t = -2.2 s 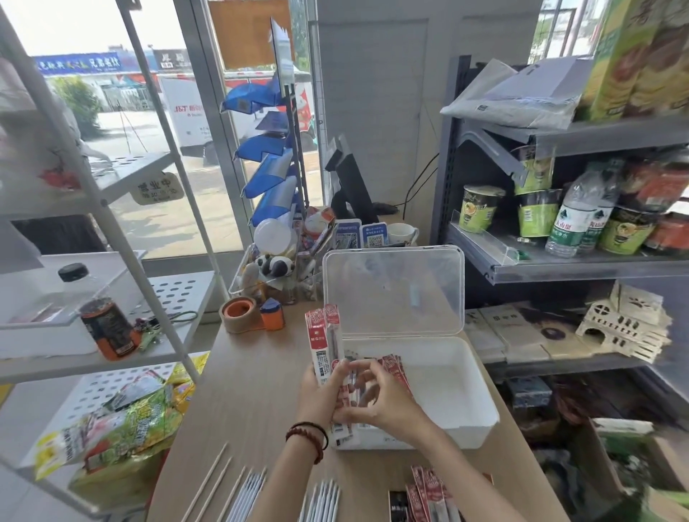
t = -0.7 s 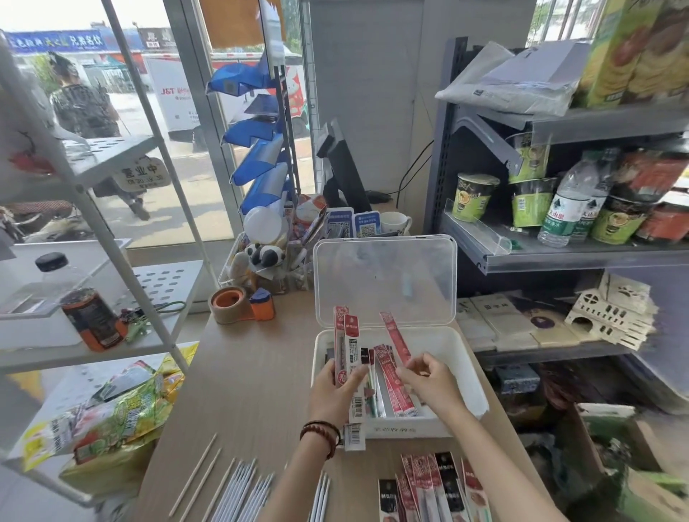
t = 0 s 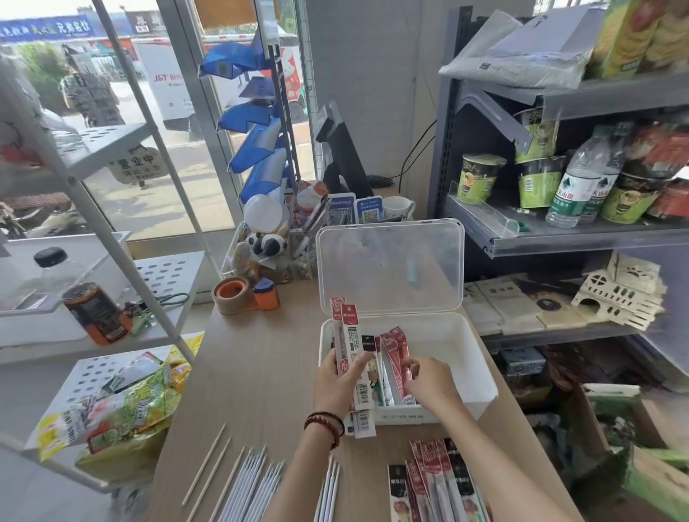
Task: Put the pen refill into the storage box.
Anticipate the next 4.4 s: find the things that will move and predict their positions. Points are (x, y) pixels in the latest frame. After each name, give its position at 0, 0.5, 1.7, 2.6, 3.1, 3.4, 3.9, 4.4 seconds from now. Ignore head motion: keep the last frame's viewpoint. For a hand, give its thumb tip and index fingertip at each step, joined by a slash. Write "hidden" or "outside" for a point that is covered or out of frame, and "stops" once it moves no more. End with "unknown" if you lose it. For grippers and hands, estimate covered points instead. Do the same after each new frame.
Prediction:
small bunch of packaged pen refills: (353, 366) (348, 364) (345, 361) (341, 357) (346, 358) (341, 356) stops
white refill packet with red top: (356, 360) (352, 357) (369, 349) (375, 380) (375, 373) (375, 373) hidden hidden
white refill packet with black top: hidden hidden hidden (355, 371) (364, 377) (361, 372) (383, 360) (378, 368)
left hand: (370, 354)/(363, 349) (367, 353)/(358, 348) (366, 355)/(357, 352) (354, 350)/(348, 348) (362, 353)/(357, 354) stops
right hand: (412, 384)/(401, 358) (397, 353)/(399, 357) (369, 362)/(376, 343) (372, 381)/(376, 358) (367, 364)/(370, 365) (364, 367)/(368, 369) (386, 350)/(380, 350) (373, 370)/(374, 343)

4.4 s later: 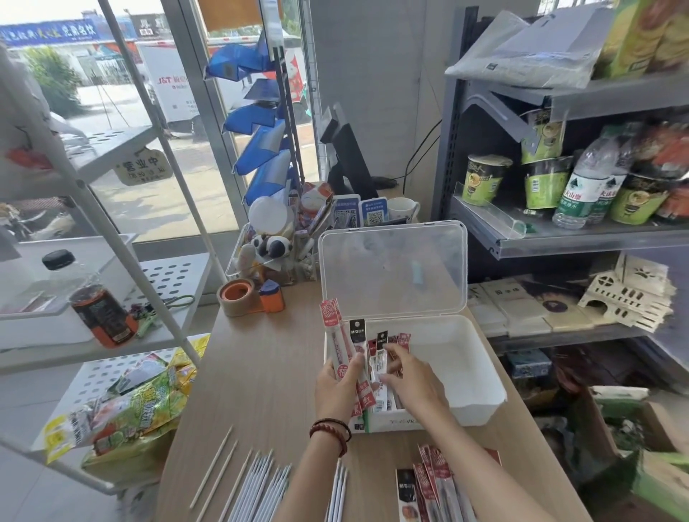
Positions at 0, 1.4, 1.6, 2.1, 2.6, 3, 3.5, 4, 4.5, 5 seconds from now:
small bunch of packaged pen refills: (346, 357) (359, 341) (359, 345) (360, 347) (340, 359) (337, 361) (349, 363) (368, 351) stops
white refill packet with black top: (363, 366) (378, 355) (380, 354) (383, 354) (385, 371) (383, 374) (382, 377) hidden hidden hidden
red pen refill packet: hidden hidden hidden hidden hidden hidden hidden (412, 341) (406, 370) (407, 374)
left hand: (365, 354)/(361, 355) (376, 343)/(375, 348) (379, 348)/(377, 351) (377, 356)/(381, 360) (356, 361)/(364, 367) (344, 361)/(356, 364) (347, 364)/(361, 377) (372, 357)/(380, 371) (373, 356)/(379, 365) (375, 359)/(382, 362)
right hand: (379, 373)/(381, 345) (370, 364)/(368, 360) (371, 362)/(371, 359) (370, 363)/(383, 366) (380, 376)/(392, 360) (380, 377)/(391, 370) (370, 367)/(373, 368) (412, 349)/(410, 352) (412, 377)/(417, 368) (411, 382)/(410, 376)

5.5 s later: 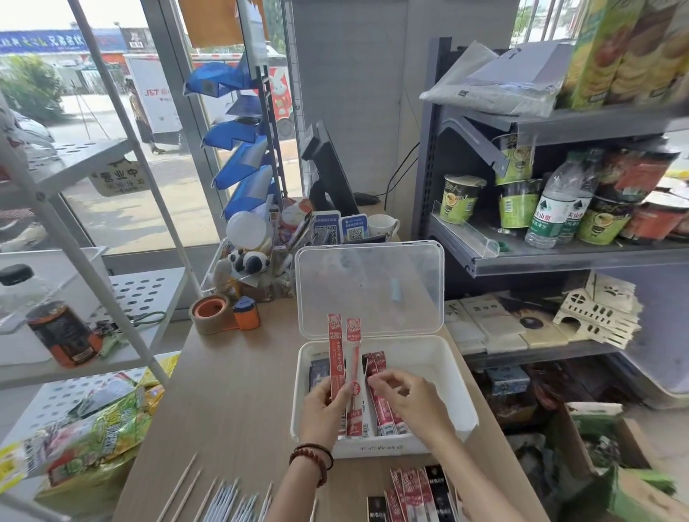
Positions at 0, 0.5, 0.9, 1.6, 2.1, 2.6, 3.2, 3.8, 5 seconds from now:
large bunch of packaged pen refills: (415, 499) (415, 499) (415, 499) (415, 499) (415, 499) (415, 499) (415, 499) outside outside
red pen refill packet: (354, 373) (396, 368) (384, 379) (379, 394) hidden hidden hidden hidden hidden
red pen refill packet: hidden (345, 369) (339, 368) (353, 365) (375, 355) (375, 392) stops
left hand: (354, 382)/(358, 380) (354, 393)/(361, 383) (343, 382)/(356, 377) (358, 384)/(355, 378) (369, 379)/(365, 379) (330, 384)/(335, 382) (358, 476)/(361, 463) outside outside
right hand: (368, 377)/(371, 384) (387, 376)/(387, 379) (375, 390)/(382, 387) (376, 398)/(374, 379) (376, 362)/(375, 364) (377, 390)/(384, 388) (399, 467)/(401, 452) outside outside

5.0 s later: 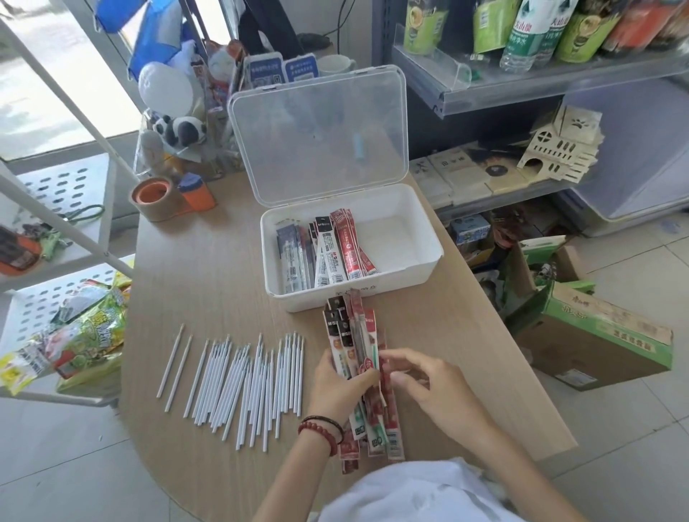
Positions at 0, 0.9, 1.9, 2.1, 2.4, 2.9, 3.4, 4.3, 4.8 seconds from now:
large bunch of packaged pen refills: (355, 377) (330, 371) (294, 245) (292, 241) stops
red pen refill packet: (391, 409) (396, 385) (349, 243) (350, 244) (352, 241) hidden hidden hidden hidden
red pen refill packet: hidden hidden hidden hidden hidden hidden (335, 230) (350, 244) (346, 246)
green refill packet with red top: hidden hidden (317, 246) (318, 244) (317, 243) (322, 246) (317, 233) stops
left hand: (379, 374)/(361, 355) (356, 372)/(341, 352) (323, 242)/(307, 237) (323, 241)/(309, 236) stops
right hand: (392, 374)/(378, 349) (385, 383)/(394, 379) (354, 252)/(353, 239) (348, 252)/(354, 240) (338, 231)/(340, 231) (322, 241)/(326, 239) (335, 225)/(337, 231) (349, 236)/(347, 231) (329, 225)/(333, 230)

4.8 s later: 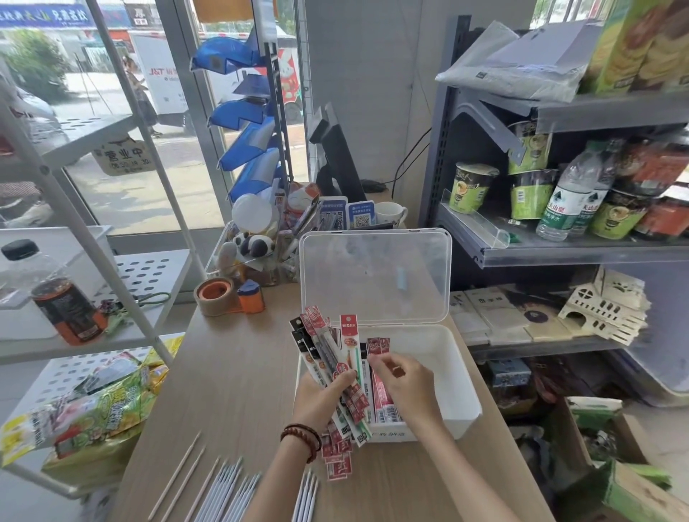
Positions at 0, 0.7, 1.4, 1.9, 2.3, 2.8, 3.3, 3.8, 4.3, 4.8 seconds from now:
large bunch of packaged pen refills: (333, 382) (333, 386) (317, 382) stops
green refill packet with red top: (354, 364) (398, 353) (366, 374) (361, 383) (361, 385) (361, 385) hidden hidden hidden hidden
green refill packet with black top: hidden (359, 376) (342, 370) (337, 368) (341, 371) (342, 370) (375, 366) (357, 375) (354, 383) hidden
white refill packet with black top: hidden hidden hidden hidden hidden hidden (336, 368) (333, 368) (335, 364) (367, 349)
left hand: (358, 370)/(350, 362) (357, 371)/(349, 366) (344, 373)/(331, 364) (340, 373)/(330, 365) (341, 374)/(334, 369) (341, 372)/(334, 366) (336, 371)/(328, 364) (333, 371)/(323, 365) (336, 370)/(327, 363) (340, 372)/(330, 363)
right hand: (367, 358)/(369, 362) (395, 355)/(398, 365) (359, 375)/(362, 361) (364, 373)/(367, 374) (347, 375)/(349, 374) (352, 366)/(355, 367) (373, 354)/(368, 358) (359, 373)/(356, 367) (340, 368)/(344, 372) (372, 350)/(371, 356)

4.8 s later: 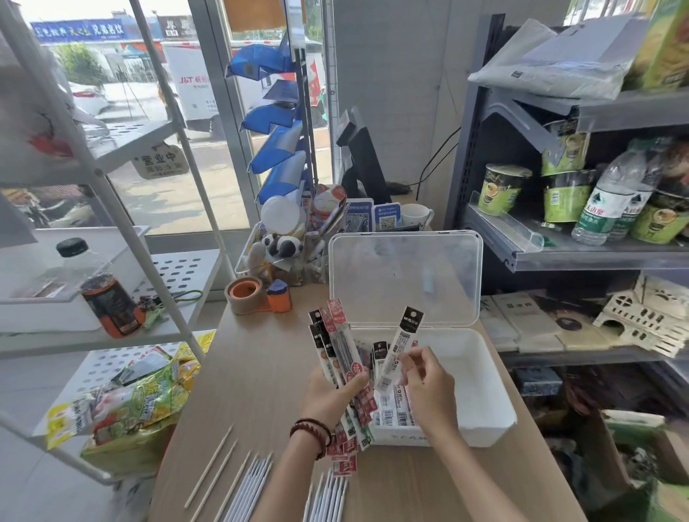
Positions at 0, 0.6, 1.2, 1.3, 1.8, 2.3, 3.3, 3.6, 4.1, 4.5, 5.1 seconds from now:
white refill packet with black top: (397, 351) (387, 385) hidden hidden hidden hidden hidden hidden hidden hidden hidden
red pen refill packet: hidden hidden (375, 365) (377, 367) (394, 363) (385, 378) (382, 377) (382, 377) (382, 377) (382, 377) hidden
red pen refill packet: hidden hidden hidden hidden hidden hidden (393, 370) (398, 352) (389, 375) (388, 379) (387, 371)
left hand: (370, 373)/(359, 363) (364, 367)/(356, 364) (387, 397)/(370, 369) (386, 396)/(370, 370) (374, 383)/(362, 368) (373, 379)/(361, 369) (386, 385)/(370, 370) (378, 383)/(361, 372) (370, 373)/(360, 368) (369, 370)/(360, 369) (363, 356)/(359, 365)
right hand: (402, 352)/(401, 358) (388, 378)/(395, 372) (370, 368)/(377, 371) (369, 370)/(379, 376) (384, 366)/(391, 367) (380, 385)/(387, 365) (383, 367)/(394, 376) (390, 364)/(399, 371) (383, 379)/(386, 355) (382, 384)/(385, 361) (357, 391)/(364, 379)

